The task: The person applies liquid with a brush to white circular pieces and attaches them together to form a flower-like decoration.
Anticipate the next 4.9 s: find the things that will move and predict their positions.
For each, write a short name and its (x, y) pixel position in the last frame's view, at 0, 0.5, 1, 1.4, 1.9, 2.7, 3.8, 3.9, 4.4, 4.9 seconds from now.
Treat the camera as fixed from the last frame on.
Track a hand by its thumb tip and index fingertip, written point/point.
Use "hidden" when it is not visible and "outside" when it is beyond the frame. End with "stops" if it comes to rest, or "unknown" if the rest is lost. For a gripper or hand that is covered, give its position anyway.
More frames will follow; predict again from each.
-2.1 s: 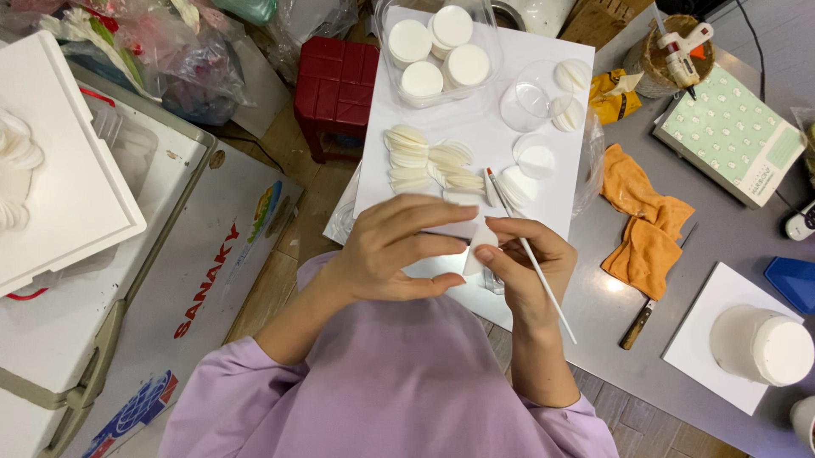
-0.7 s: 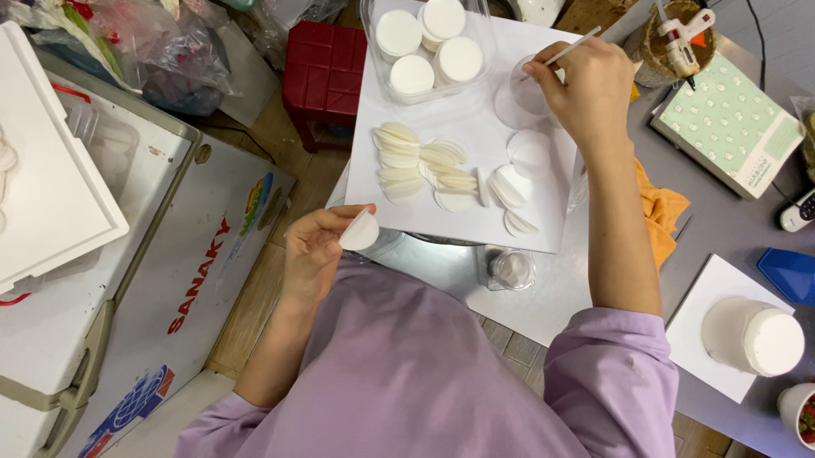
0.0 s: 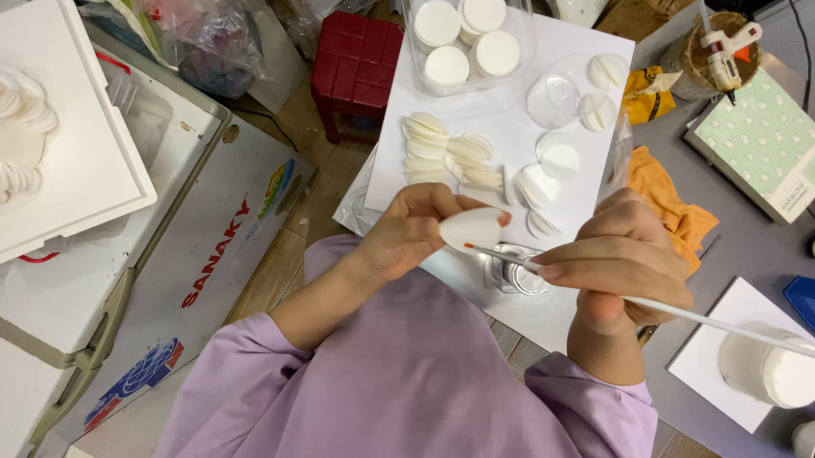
thin white paintbrush: (637, 300) (627, 294) (672, 218) (575, 221) (596, 284) (548, 318) (554, 274) (552, 275) (569, 228) (645, 73)
white layered paper flower: (471, 229) (482, 254) (425, 207) (387, 193) (456, 241) (489, 283) (490, 260) (492, 255) (508, 219) (451, 198)
white paper disc: (544, 224) (544, 224) (544, 224) (542, 223) (537, 269) (493, 268) hidden hidden hidden hidden
left hand: (438, 228)/(451, 228) (444, 245)/(464, 245) (399, 211)/(415, 204) (361, 197)/(376, 188) (432, 246)/(445, 228) (459, 294)/(475, 266) (474, 257)/(488, 247) (482, 260)/(494, 247) (497, 221)/(497, 211) (438, 194)/(444, 176)
right hand: (596, 313)/(552, 269) (585, 307)/(546, 263) (615, 208)/(626, 204) (531, 249)/(555, 220) (557, 265)/(564, 266) (510, 293)/(512, 295) (504, 254)/(512, 262) (503, 253)/(512, 260) (519, 224)/(533, 219) (613, 73)/(608, 80)

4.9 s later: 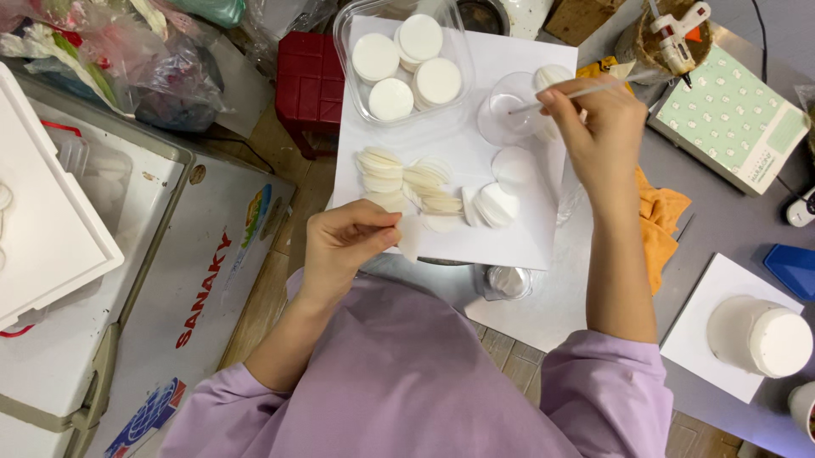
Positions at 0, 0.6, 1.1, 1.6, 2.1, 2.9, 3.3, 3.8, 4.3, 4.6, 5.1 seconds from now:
thin white paintbrush: (579, 92) (548, 79) (539, 307) (540, 333) (493, 287) (597, 282) (592, 275) (573, 278) (544, 289) (531, 301) (519, 297)
white layered paper flower: (407, 237) (397, 233) (430, 250) (425, 256) (457, 309) (575, 261) (568, 250) (511, 251) (476, 262) (479, 255) (473, 247)
white paper disc: hidden hidden hidden hidden hidden hidden hidden (502, 228) (468, 253) hidden hidden
left hand: (394, 233)/(397, 216) (382, 228)/(383, 211) (412, 241)/(420, 226) (407, 247)/(414, 231) (449, 293)/(459, 284) (519, 156)/(519, 157) (516, 168)/(514, 168) (480, 229)/(464, 231) (451, 268)/(443, 272) (463, 275)/(450, 273) (464, 274)/(451, 271)
right hand: (549, 95)/(547, 101) (525, 77)/(533, 86) (501, 295)/(510, 275) (481, 315)/(484, 301) (457, 299)/(459, 277) (590, 265)/(590, 254) (584, 251)/(582, 237) (531, 251)/(546, 246) (494, 257)/(512, 252) (493, 254)/(509, 255) (484, 253)/(501, 258)

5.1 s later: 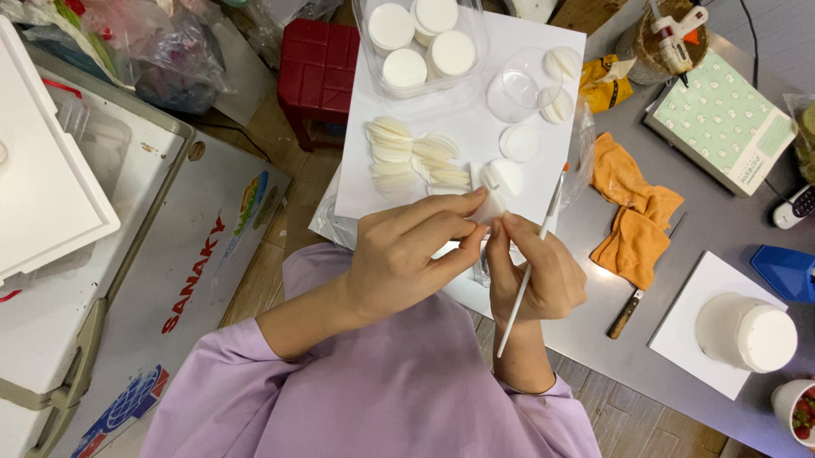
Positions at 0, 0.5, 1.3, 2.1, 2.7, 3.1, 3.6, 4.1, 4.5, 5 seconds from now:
thin white paintbrush: (532, 261) (544, 293) (538, 246) (531, 256) (544, 254) (522, 258) (520, 257) (615, 202) (600, 165) (600, 176)
white layered paper flower: (490, 207) (492, 243) (482, 241) (473, 259) (481, 240) (469, 262) (469, 251) (575, 166) (553, 145) (553, 146)
left hand: (482, 230)/(470, 226) (478, 236)/(481, 218) (479, 234)/(490, 211) (473, 286)/(470, 248) (476, 263)/(493, 204) (455, 306)/(477, 239) (454, 276)/(467, 225) (425, 267)/(424, 198) (377, 218)/(371, 198) (506, 148)/(490, 136)
right hand: (499, 218)/(516, 222) (508, 242)/(526, 245) (491, 235)/(502, 222) (487, 255)/(493, 242) (480, 256)/(515, 226) (485, 285)/(504, 258) (466, 273)/(498, 250) (560, 187)/(597, 183) (557, 152)/(589, 151) (566, 157)/(588, 159)

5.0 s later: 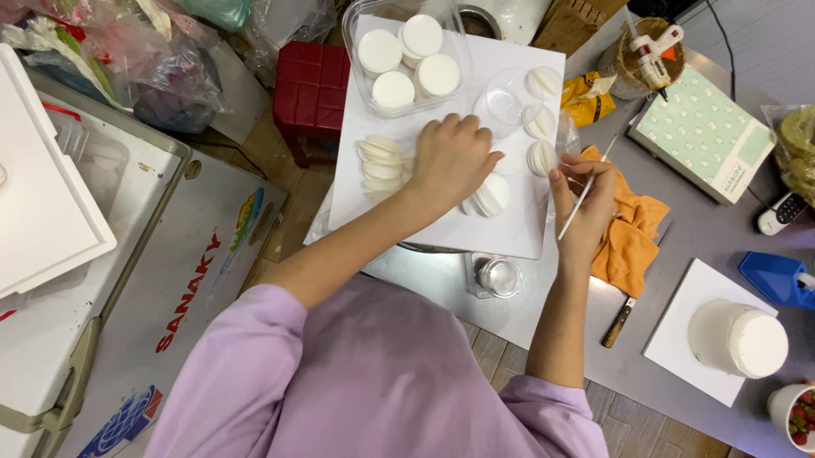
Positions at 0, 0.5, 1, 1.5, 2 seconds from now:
thin white paintbrush: (587, 187) (571, 201) (525, 220) (540, 236) (572, 235)
white paper disc: (498, 151) (489, 146) (457, 194) (457, 183) (438, 125)
white paper disc: hidden (490, 147) (475, 195) (492, 200) (522, 211)
left hand: (496, 160)/(481, 148) (476, 150)/(466, 143) (461, 203)/(444, 195) (451, 187)/(449, 177) (422, 142)/(425, 127)
right hand: (554, 168)/(575, 170) (545, 172)/(570, 171) (483, 209)/(493, 194) (501, 205)/(506, 196) (539, 216)/(547, 210)

